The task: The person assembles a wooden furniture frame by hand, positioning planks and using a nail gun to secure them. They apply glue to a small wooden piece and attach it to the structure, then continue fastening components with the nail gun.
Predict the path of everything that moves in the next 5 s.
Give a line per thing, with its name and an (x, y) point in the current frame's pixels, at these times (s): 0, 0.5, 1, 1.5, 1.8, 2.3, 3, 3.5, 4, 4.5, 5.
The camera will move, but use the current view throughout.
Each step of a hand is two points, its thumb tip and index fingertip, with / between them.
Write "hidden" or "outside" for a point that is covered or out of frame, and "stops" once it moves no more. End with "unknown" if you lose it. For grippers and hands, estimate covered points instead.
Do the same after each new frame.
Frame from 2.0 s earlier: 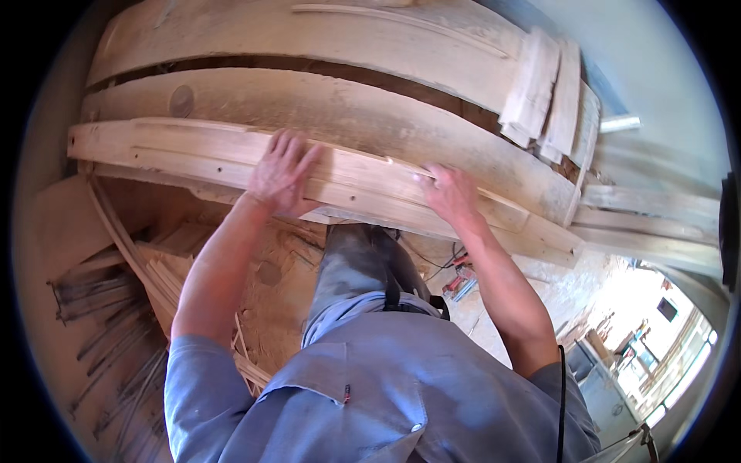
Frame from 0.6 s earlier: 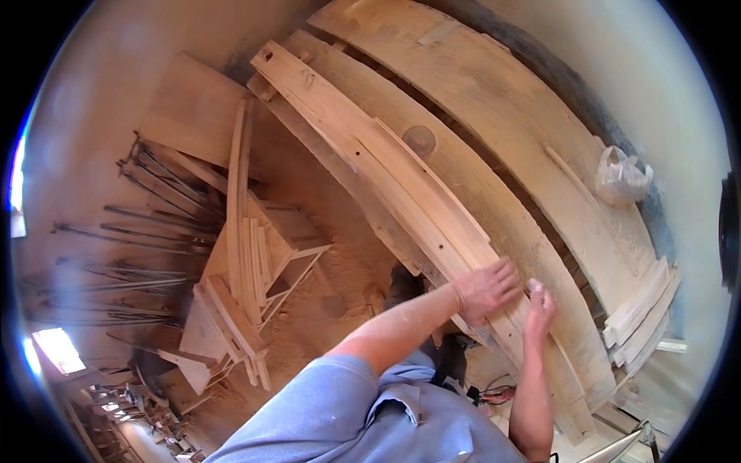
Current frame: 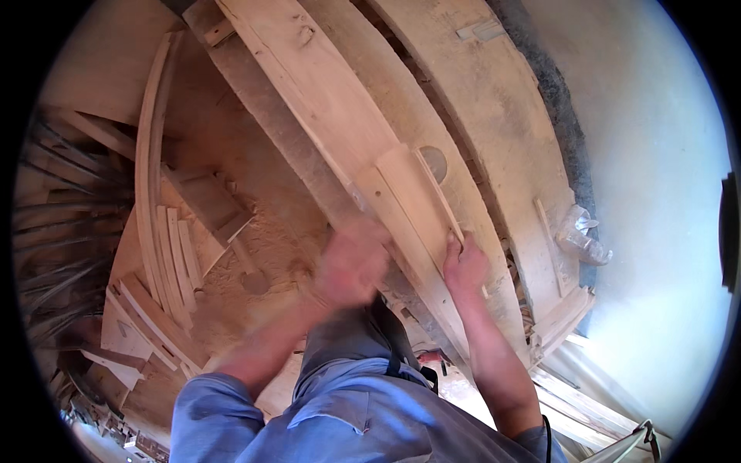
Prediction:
wooden template board with raised edge strips: (452, 255) (445, 280) (437, 295) (440, 295) (448, 287) (443, 281) (442, 277) (470, 295) stops
left hand: (381, 265)/(386, 253) (343, 89)/(340, 70) (338, 95)/(337, 75) (334, 95)/(336, 74) (342, 96)/(339, 75) (345, 96)/(345, 77) (325, 92)/(328, 71) (398, 164)/(403, 162) (390, 153)/(402, 154) (436, 205)/(431, 189) (432, 213)/(425, 195)
right hand: (452, 237)/(458, 238) (443, 248)/(448, 242) (441, 258)/(447, 241) (435, 246)/(441, 228) (406, 203)/(415, 185) (407, 198)/(414, 196) (402, 185)/(402, 192) (392, 174)/(395, 175) (297, 264)/(318, 265) (238, 245)/(254, 241) (222, 247)/(235, 242)

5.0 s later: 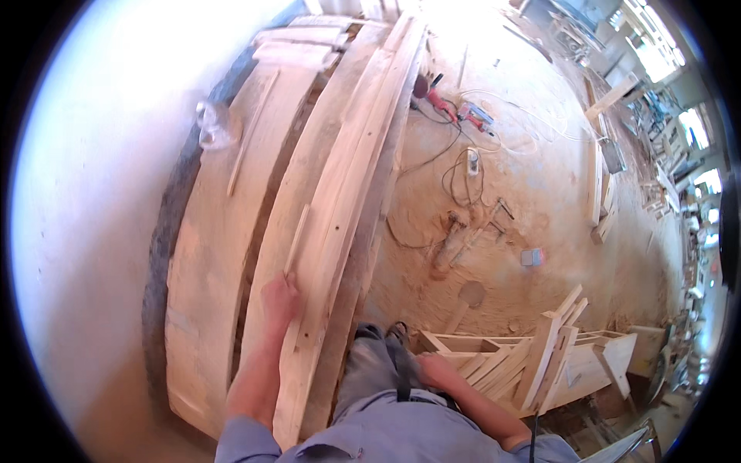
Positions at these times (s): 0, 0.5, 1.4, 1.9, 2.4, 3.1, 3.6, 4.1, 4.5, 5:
wooden template board with raised edge strips: (328, 185) (319, 221) (310, 220) (292, 206) (295, 219) stops
hammer with wooden handle: (447, 240) (447, 240) (447, 240) (447, 240) (447, 240) (447, 240) (447, 240) (447, 237) (457, 227) (440, 303)
left hand: (293, 273)/(288, 282) (297, 272)/(295, 282) (288, 265)/(284, 273) (267, 267)/(266, 272) (296, 303)/(269, 289) (325, 312)/(293, 291) (291, 334)/(253, 316) (297, 303)/(258, 281) (298, 338)/(255, 319) (322, 316)/(280, 296)
right hand: (420, 371)/(413, 362) (408, 364)/(402, 358) (408, 363)/(405, 358) (420, 374)/(414, 366) (421, 378)/(421, 376) (428, 313)/(431, 314) (421, 288)/(420, 288) (431, 268)/(437, 267) (457, 243)/(457, 245) (437, 308)/(441, 314)

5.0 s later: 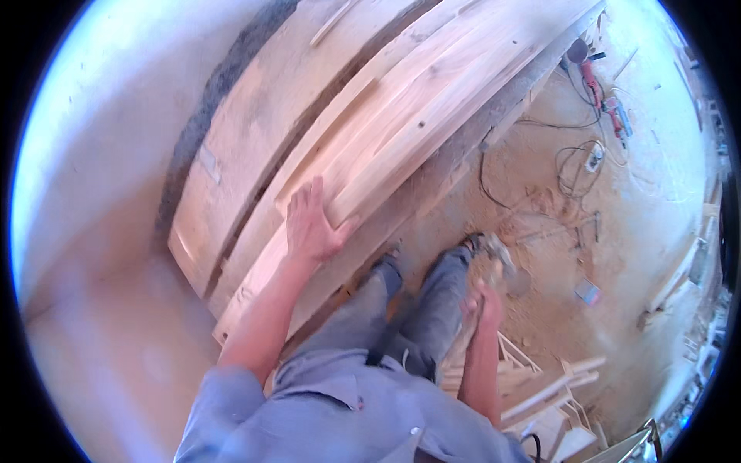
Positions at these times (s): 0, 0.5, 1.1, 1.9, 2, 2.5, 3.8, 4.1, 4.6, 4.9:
wooden template board with raised edge strips: (376, 87) (376, 87) (376, 87) (376, 87) (376, 87) (376, 87) (380, 62) (389, 57) (401, 60) (413, 64)
hammer with wooden handle: (489, 284) (392, 309) (356, 303) (409, 322) (380, 315) (458, 248) (522, 240) stops
left hand: (352, 222)/(314, 176) (334, 247)/(295, 203) (332, 247)/(298, 203) (332, 249)/(301, 205) (331, 249)/(300, 205) (329, 248)/(298, 204) (314, 156)/(304, 139) (329, 149)/(323, 148) (320, 156)/(322, 156) (346, 152)/(349, 147)
right hand: (481, 285)/(482, 295) (373, 302)/(377, 305) (328, 290)/(333, 298) (358, 299)/(362, 315) (328, 290)/(334, 303) (370, 274)/(382, 261) (443, 343)/(443, 342) (422, 363)/(425, 358) (417, 355)/(419, 348) (416, 353)/(420, 345)

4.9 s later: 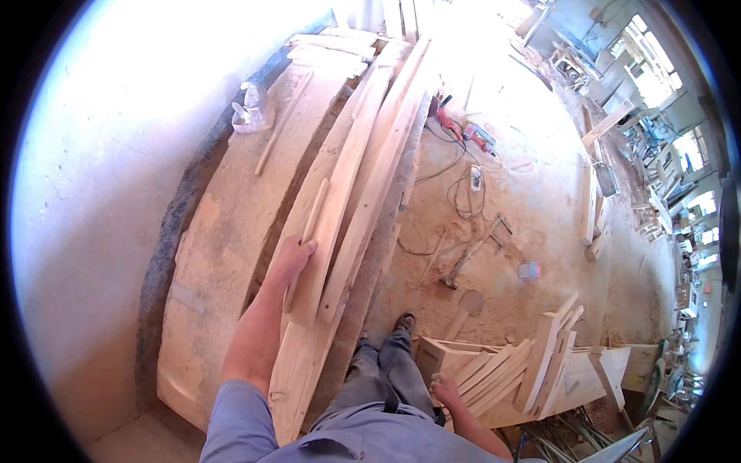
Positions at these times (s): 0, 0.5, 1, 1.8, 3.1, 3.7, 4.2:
wooden template board with raised edge strips: (344, 168) (337, 197) (333, 233) (327, 244) (324, 257) (330, 240) (344, 206)
left hand: (317, 247)/(315, 245) (303, 278)/(299, 267) (303, 306)/(298, 290) (309, 299)/(302, 280) (258, 286)/(252, 275) (292, 297)/(285, 280) (371, 216)/(334, 188)
right hand: (436, 385)/(434, 378) (436, 388)/(434, 383) (428, 378)/(426, 372) (434, 374)/(432, 367) (445, 367)/(442, 360) (449, 356)/(448, 349) (468, 360)/(470, 357)

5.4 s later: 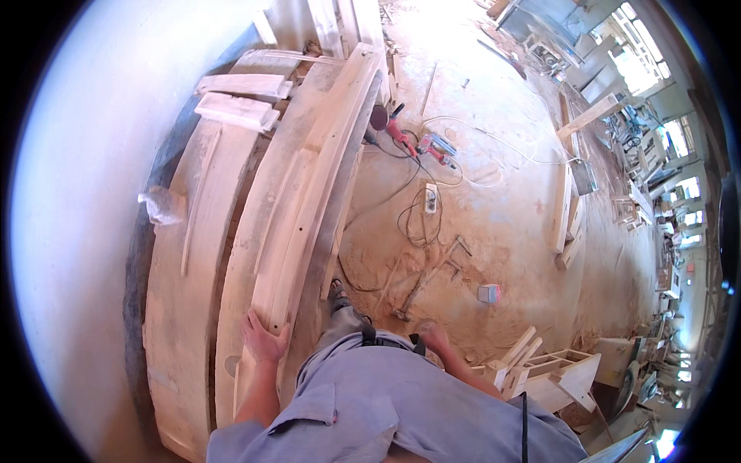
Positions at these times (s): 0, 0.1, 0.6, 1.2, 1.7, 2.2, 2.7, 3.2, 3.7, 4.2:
wooden template board with raised edge strips: (271, 289) (268, 284) (287, 228) (287, 228) (287, 228) (287, 228) (287, 228) (287, 228) (247, 346) (244, 375)
red pneumatic nail gun: (438, 149) (438, 149) (438, 149) (438, 149) (438, 149) (427, 156) (458, 204) (451, 133) (410, 230) (333, 357)
left hand: (284, 327)/(250, 309) (282, 328)/(247, 310) (287, 276)/(258, 257) (329, 94)/(302, 90) (301, 105)/(285, 102) (298, 111)/(271, 110) (354, 102)/(334, 90) (358, 117)/(334, 105) (250, 354)/(242, 345) (240, 402)/(239, 395)
right hand: (421, 334)/(420, 332) (417, 325)/(417, 324) (430, 317)/(428, 314) (424, 197)/(424, 200) (427, 170)/(427, 169) (430, 170)/(431, 170) (459, 214)/(460, 214) (454, 153)/(454, 147) (420, 251)/(427, 250) (362, 362)/(344, 352)

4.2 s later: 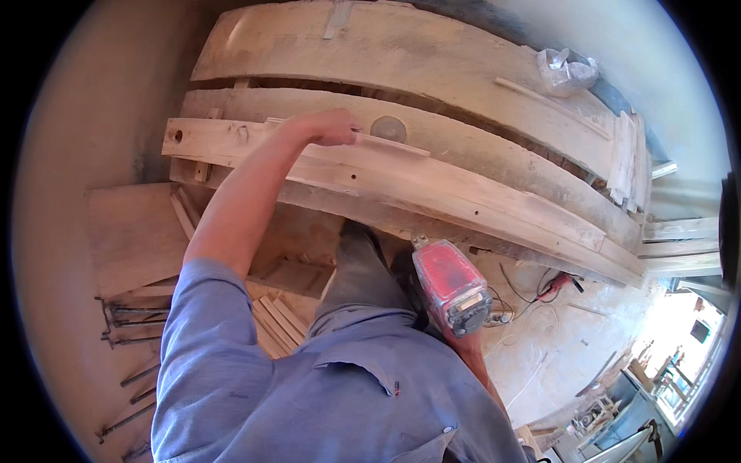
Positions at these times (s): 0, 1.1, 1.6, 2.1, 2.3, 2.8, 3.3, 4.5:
wooden template board with raised edge strips: (434, 174) (397, 157) (424, 167) (405, 167) (406, 168) (375, 169) (358, 162) (358, 162)
red pneumatic nail gun: (449, 287) (409, 240) (453, 296) (574, 265) (590, 192) (551, 180) (527, 169) (525, 196)
left hand: (355, 143)/(358, 139) (384, 155)/(378, 159) (372, 155)/(375, 155) (320, 146)/(326, 145) (358, 167)/(362, 158) (419, 176)/(416, 150) (373, 267)/(372, 255) (342, 371)/(343, 370)
right hand: (433, 313)/(444, 293) (383, 270)/(397, 252) (427, 313)/(447, 301) (559, 283)/(569, 279) (592, 223)/(598, 211) (564, 192)/(566, 177) (534, 172)/(522, 151) (422, 151)/(397, 136)

